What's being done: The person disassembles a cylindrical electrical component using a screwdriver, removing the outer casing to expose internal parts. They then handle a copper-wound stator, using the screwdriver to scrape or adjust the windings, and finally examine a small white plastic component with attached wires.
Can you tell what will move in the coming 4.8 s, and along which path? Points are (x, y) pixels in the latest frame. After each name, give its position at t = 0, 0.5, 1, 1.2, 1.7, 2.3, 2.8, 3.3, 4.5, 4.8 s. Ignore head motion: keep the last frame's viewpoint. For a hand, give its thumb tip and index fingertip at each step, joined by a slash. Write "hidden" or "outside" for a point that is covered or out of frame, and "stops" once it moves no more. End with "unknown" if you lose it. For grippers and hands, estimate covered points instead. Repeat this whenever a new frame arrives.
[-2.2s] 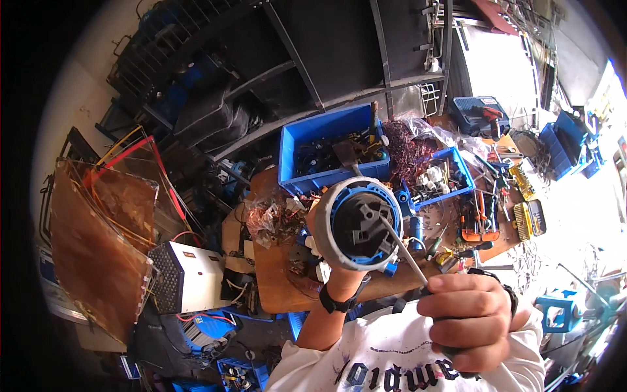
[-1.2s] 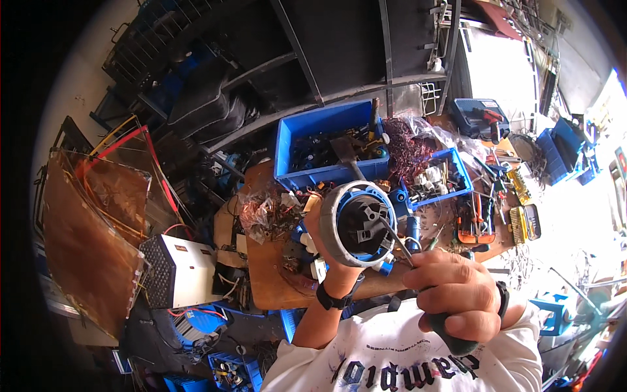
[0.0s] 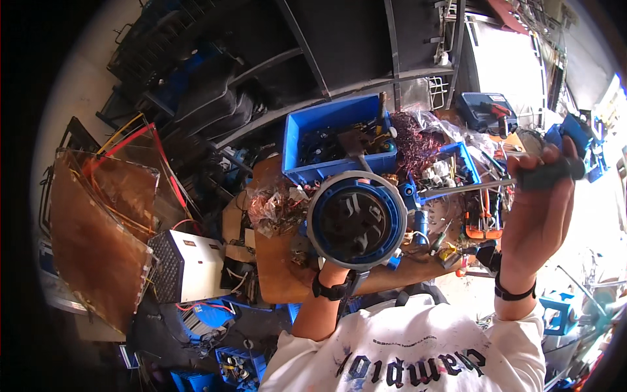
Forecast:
round blue and black industrial socket with grey ring: (357, 220) (344, 230) (350, 229) (353, 230) (357, 225) (379, 228) (378, 228) (379, 227) (380, 220) (377, 221)
long screwdriver with dark green handle: (511, 182) (473, 199) (466, 207) (466, 205) (464, 186) (498, 258) (476, 265) (468, 264) (443, 241) (459, 249)
left hand: (377, 227)/(345, 189) (366, 244)/(343, 203) (369, 245)/(348, 203) (370, 244)/(350, 201) (376, 245)/(357, 199) (395, 247)/(368, 197) (392, 243)/(368, 200) (388, 239)/(359, 200) (391, 231)/(359, 197) (395, 231)/(361, 196)
right hand: (572, 193)/(563, 142) (548, 201)/(533, 141) (547, 214)/(536, 147) (541, 207)/(530, 145) (526, 172)/(511, 139) (575, 343)/(556, 304) (534, 363)/(522, 321) (516, 362)/(509, 319) (430, 311)/(451, 289) (502, 329)/(499, 293)

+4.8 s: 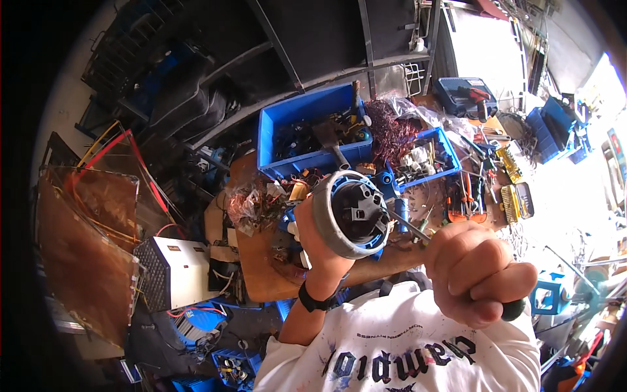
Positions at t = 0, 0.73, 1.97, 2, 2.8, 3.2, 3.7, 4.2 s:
round blue and black industrial socket with grey ring: (351, 215) (357, 219) (348, 222) (349, 222) (358, 228) stops
long screwdriver with dark green handle: (433, 244) (434, 246) (430, 249) (434, 242) (433, 265) (413, 277) (414, 274) (394, 288)
left hand: (371, 223)/(331, 190) (376, 227)/(339, 193) (372, 231)/(331, 193) (372, 231)/(331, 193) (376, 233)/(338, 194) (371, 231)/(338, 201) (373, 231)/(342, 202) (375, 232)/(344, 201)
right hand: (485, 331)/(481, 290) (477, 343)/(477, 297) (446, 316)/(462, 287) (453, 306)/(470, 277) (472, 349)/(469, 303) (428, 371)/(438, 331) (433, 369)/(443, 333) (352, 355)/(380, 344)

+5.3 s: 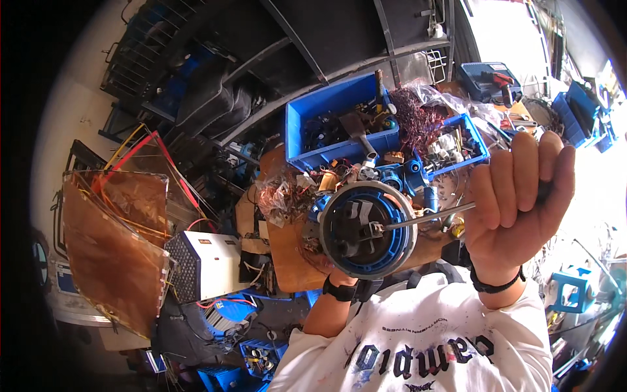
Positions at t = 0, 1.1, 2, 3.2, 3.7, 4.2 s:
round blue and black industrial socket with grey ring: (367, 229) (366, 229) (371, 233) (371, 202) stops
long screwdriver with dark green handle: (472, 205) (500, 203) (471, 220) (498, 186) (485, 189) (476, 186)
left hand: (386, 242)/(369, 198) (387, 244)/(370, 196) (387, 246)/(370, 194) (391, 216)/(352, 176) (391, 216)/(349, 180) (399, 214)/(356, 171)
right hand: (572, 147)/(549, 181) (592, 163)/(569, 193) (571, 167)/(546, 201) (568, 163)/(550, 188) (561, 175)/(536, 187) (536, 163)/(518, 175)

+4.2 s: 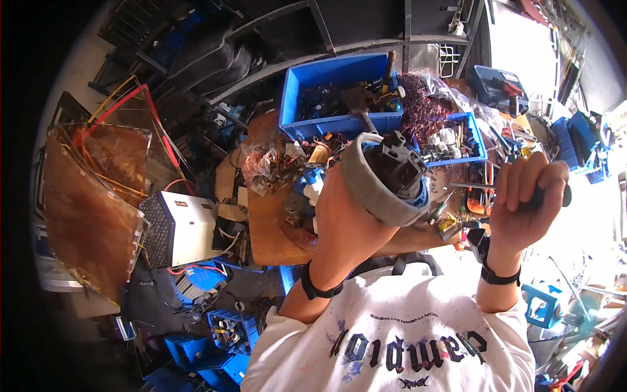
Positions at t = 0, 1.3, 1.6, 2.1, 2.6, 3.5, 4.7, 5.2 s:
round blue and black industrial socket with grey ring: (386, 179) (356, 178) (363, 185) (376, 210) (378, 191) (381, 187) (461, 173) (490, 182)
long screwdriver with dark green handle: (502, 188) (453, 197) (456, 190) (423, 178) (430, 157) (430, 164) (500, 170) (532, 180)
left hand: (410, 201)/(374, 147) (371, 186)/(334, 149) (379, 221)/(359, 159) (364, 245)/(367, 172) (364, 248)/(369, 162) (364, 193)/(397, 189) (472, 186)/(460, 172) (500, 233)/(460, 157)
right hand: (562, 181)/(543, 187) (448, 191)/(457, 182) (436, 181)/(441, 167) (401, 198)/(399, 179) (399, 174)/(404, 163) (415, 160)/(413, 154) (497, 175)/(471, 146) (534, 210)/(502, 137)

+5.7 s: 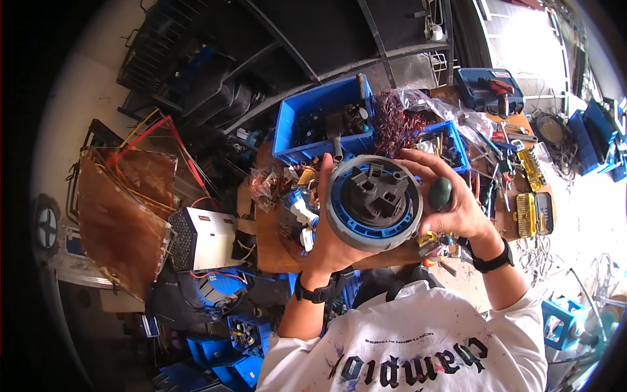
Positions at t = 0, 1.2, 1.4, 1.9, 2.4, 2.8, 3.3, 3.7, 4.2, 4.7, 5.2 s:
round blue and black industrial socket with grey ring: (374, 202) (388, 214) (390, 216) (387, 230) (377, 228) (382, 228) (381, 230) (374, 230) (375, 225) (364, 225) (365, 231)
long screwdriver with dark green handle: (439, 196) (451, 219) (452, 219) (453, 229) (521, 198) (539, 235) (506, 233) (489, 244) (498, 224) (517, 214) (511, 218)
left hand: (397, 243)/(327, 157) (399, 243)/(345, 167) (397, 243)/(369, 177) (392, 248)/(372, 186) (389, 251)/(366, 193) (389, 246)/(363, 190) (391, 252)/(362, 193) (389, 244)/(361, 193) (387, 249)/(357, 200) (383, 253)/(343, 201) (381, 241)/(339, 198)
right hand: (425, 244)/(406, 149) (422, 264)/(418, 166) (423, 269)/(418, 170) (424, 280)/(419, 182) (567, 211)/(529, 186) unknown

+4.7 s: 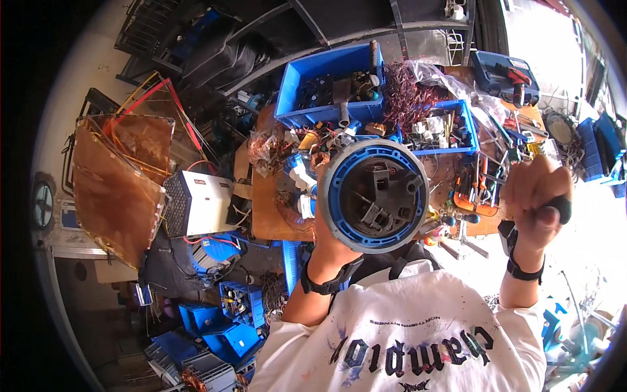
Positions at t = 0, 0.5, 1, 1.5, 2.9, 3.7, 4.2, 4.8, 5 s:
round blue and black industrial socket with grey ring: (374, 195) (376, 201) (371, 195) (371, 189) (378, 215) (391, 196) (427, 184) (410, 155) (410, 155)
long screwdriver with dark green handle: (544, 204) (534, 207) (534, 188) (516, 218) (466, 202) (450, 224) (464, 236) (459, 231) (454, 230)
left hand: (392, 227)/(353, 166) (391, 214)/(349, 161) (388, 205)/(348, 161) (386, 198)/(349, 158) (383, 234)/(376, 215) (393, 221)/(391, 196) (428, 197)/(426, 178) (404, 184)/(402, 170) (373, 184)/(370, 171)
right hand: (553, 228)/(536, 199) (530, 226)/(523, 205) (606, 225)/(570, 166) (607, 243)/(566, 195) (488, 201)/(481, 201) (464, 228)/(467, 223) (485, 245)/(481, 235) (481, 242)/(475, 231) (476, 239)/(470, 228)

